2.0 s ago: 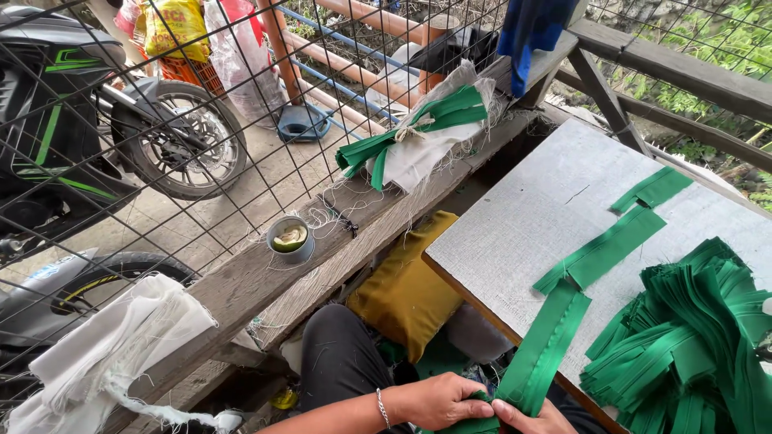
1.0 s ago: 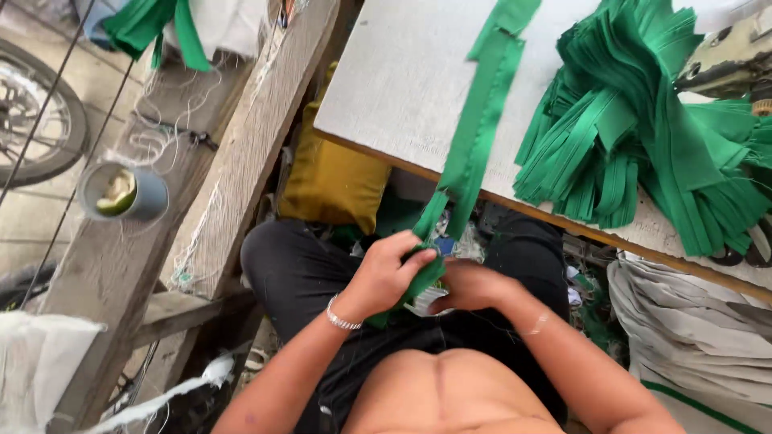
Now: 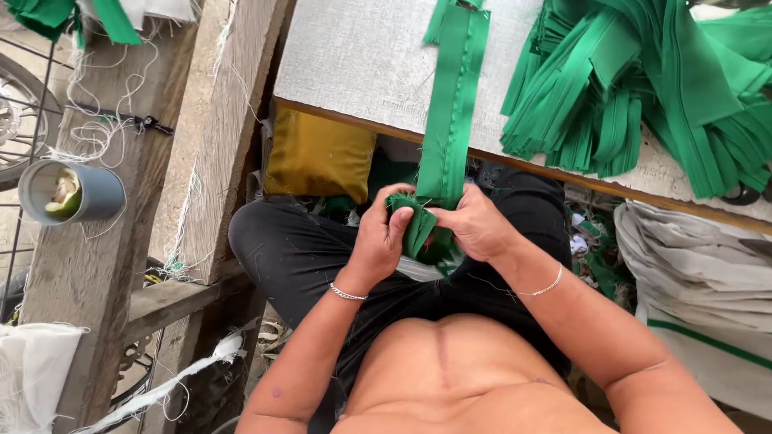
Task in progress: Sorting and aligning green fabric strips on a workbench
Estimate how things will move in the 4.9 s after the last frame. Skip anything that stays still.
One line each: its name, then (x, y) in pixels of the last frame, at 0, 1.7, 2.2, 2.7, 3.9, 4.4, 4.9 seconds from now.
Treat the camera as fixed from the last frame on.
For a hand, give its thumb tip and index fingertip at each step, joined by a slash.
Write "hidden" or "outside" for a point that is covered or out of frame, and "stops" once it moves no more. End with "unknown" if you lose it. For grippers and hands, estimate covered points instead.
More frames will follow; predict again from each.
bundle of green fabric strips: (414, 223) (422, 227) (399, 247) (380, 235) (417, 240) (416, 280) (346, 223)
chain of linked green fabric strips: (454, 108) (468, 46) (459, 60) (455, 57) (463, 118) (462, 150) (439, 163)
left hand: (407, 206)/(411, 188) (435, 218)/(415, 223) (400, 229)/(379, 252) (380, 209)/(380, 213) (423, 226)/(413, 188) (438, 262)/(444, 268) (352, 209)/(347, 215)

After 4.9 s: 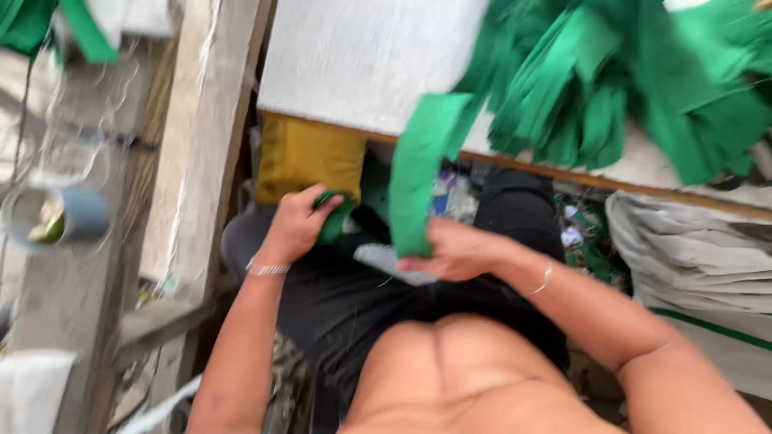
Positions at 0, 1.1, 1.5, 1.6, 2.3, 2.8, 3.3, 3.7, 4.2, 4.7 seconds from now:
bundle of green fabric strips: (334, 219) (385, 213) (403, 225) (400, 235) (385, 253) (432, 214) (403, 246) (400, 224) (398, 242) (395, 256)
chain of linked green fabric strips: (425, 157) (438, 105) (447, 109) (444, 110) (473, 136) (470, 104) (443, 116) (444, 120) stops
left hand: (339, 205)/(334, 211) (387, 211)/(390, 210) (408, 208)/(396, 182) (410, 205)/(405, 194) (385, 210)/(380, 213) (447, 221)/(434, 217) (408, 234)/(406, 235) (401, 216)/(403, 212) (405, 225)/(394, 229) (405, 248)/(395, 247)
right hand: (392, 267)/(417, 265) (393, 192)/(399, 186) (421, 206)/(418, 198) (420, 211)/(417, 203) (437, 245)/(445, 251) (416, 268)/(417, 259) (412, 205)/(408, 185) (410, 211)/(406, 202) (419, 240)/(407, 225) (408, 233)/(420, 242)

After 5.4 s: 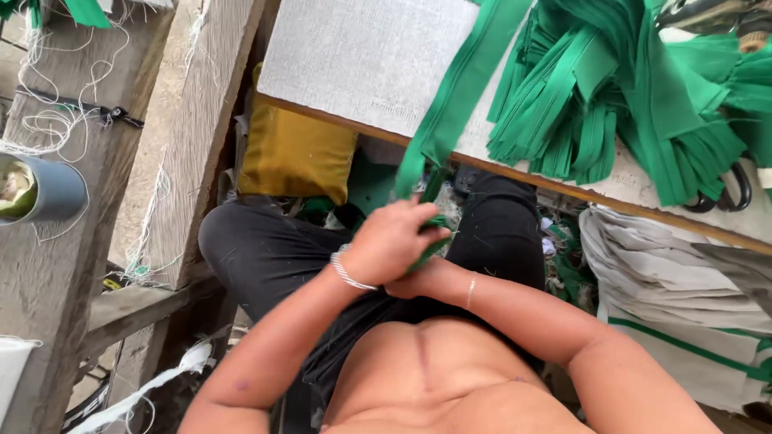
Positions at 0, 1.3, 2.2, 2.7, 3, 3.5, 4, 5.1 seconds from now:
bundle of green fabric strips: (432, 239) (391, 233) hidden hidden (335, 221) (392, 244) (368, 245) (387, 261)
chain of linked green fabric strips: (464, 90) (434, 114) (455, 81) (462, 83) (466, 84) (472, 85) (455, 94) (431, 139)
left hand: (440, 233)/(434, 226) (387, 220)/(391, 213) (397, 234)/(403, 228) unknown
right hand: (389, 281)/(400, 263) (401, 218)/(394, 216) (405, 199)/(391, 201) unknown

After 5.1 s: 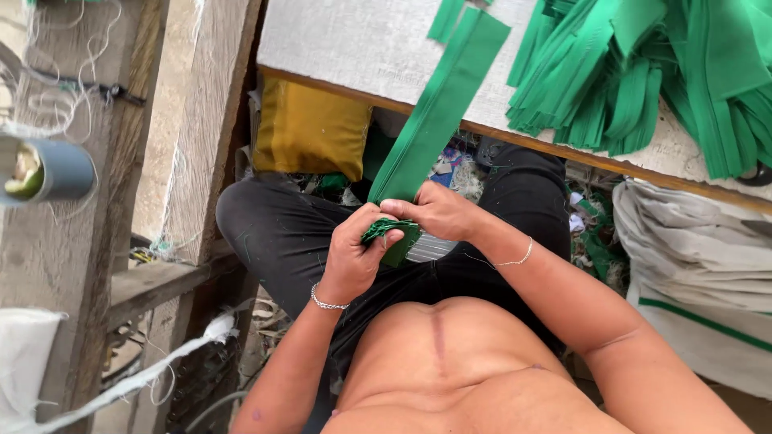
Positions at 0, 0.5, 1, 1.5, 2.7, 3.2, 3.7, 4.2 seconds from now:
bundle of green fabric strips: (393, 239) (372, 268) (365, 305) (384, 292) (378, 225) (477, 355) (541, 274) (556, 110)
chain of linked green fabric strips: (440, 108) (407, 160) (412, 183) (434, 190) (495, 25) (379, 80) outside outside
left hand: (401, 230)/(400, 228) (384, 249)/(381, 252) (358, 272)/(369, 264) (390, 275)/(388, 274) (387, 196)/(361, 219) (517, 408)/(508, 401) (532, 237)/(515, 231) outside
right hand: (388, 211)/(378, 214) (376, 232)/(365, 214) (403, 235)/(416, 263) (395, 235)/(387, 250) (416, 213)/(412, 208) (310, 263)/(322, 258) (604, 254)/(506, 171) (531, 208)/(525, 176)

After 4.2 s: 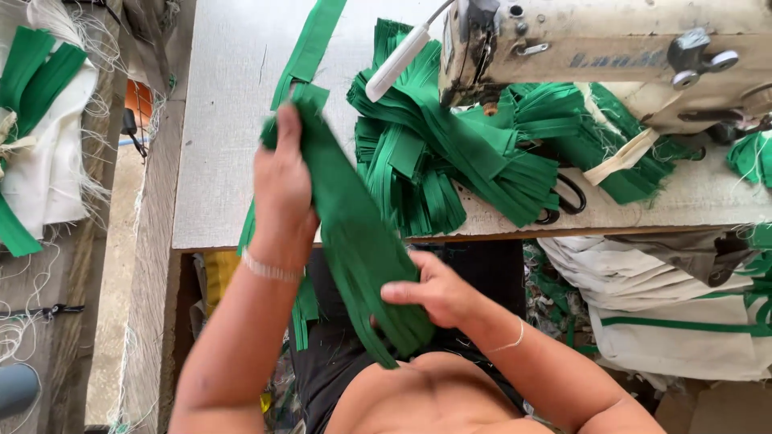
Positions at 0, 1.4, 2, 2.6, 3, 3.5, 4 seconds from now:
bundle of green fabric strips: (356, 235) (399, 141) stops
chain of linked green fabric strips: (302, 72) (302, 72) (269, 208) (255, 262) (256, 259) (275, 211) (291, 173)
small bundle of green fabric strips: hidden hidden hidden (285, 384) (293, 402) (221, 387) (291, 320)
left hand: (288, 99)/(308, 121) (279, 57)/(262, 88) (284, 267)/(288, 269) (283, 360)/(279, 371) (289, 366)/(289, 383) (229, 360)/(231, 369) (291, 270)/(290, 284)
right hand: (381, 298)/(375, 274) (433, 315)/(436, 326) (288, 309)/(286, 308) (284, 335)/(307, 338) (292, 341)/(322, 342) unknown

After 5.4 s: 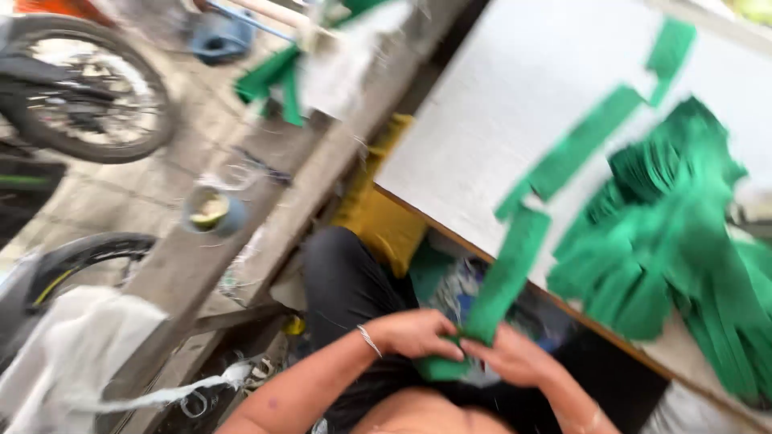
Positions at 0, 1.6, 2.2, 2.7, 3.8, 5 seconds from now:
chain of linked green fabric strips: (531, 217) (547, 194) (532, 191) (513, 210) (507, 225) (514, 254)
small bundle of green fabric strips: (444, 362) (453, 328) (444, 318) (450, 314) (451, 315) (451, 335)
left hand: (462, 357)/(452, 355) (469, 325)/(454, 313) (454, 319)/(442, 315) (459, 319)/(447, 319) (453, 299)/(455, 286) (455, 341)/(447, 350)
right hand: (466, 344)/(463, 331) (452, 352)/(449, 317) (480, 273)/(481, 280) (467, 293)/(460, 269) (460, 298)/(457, 292) (465, 323)/(454, 296)

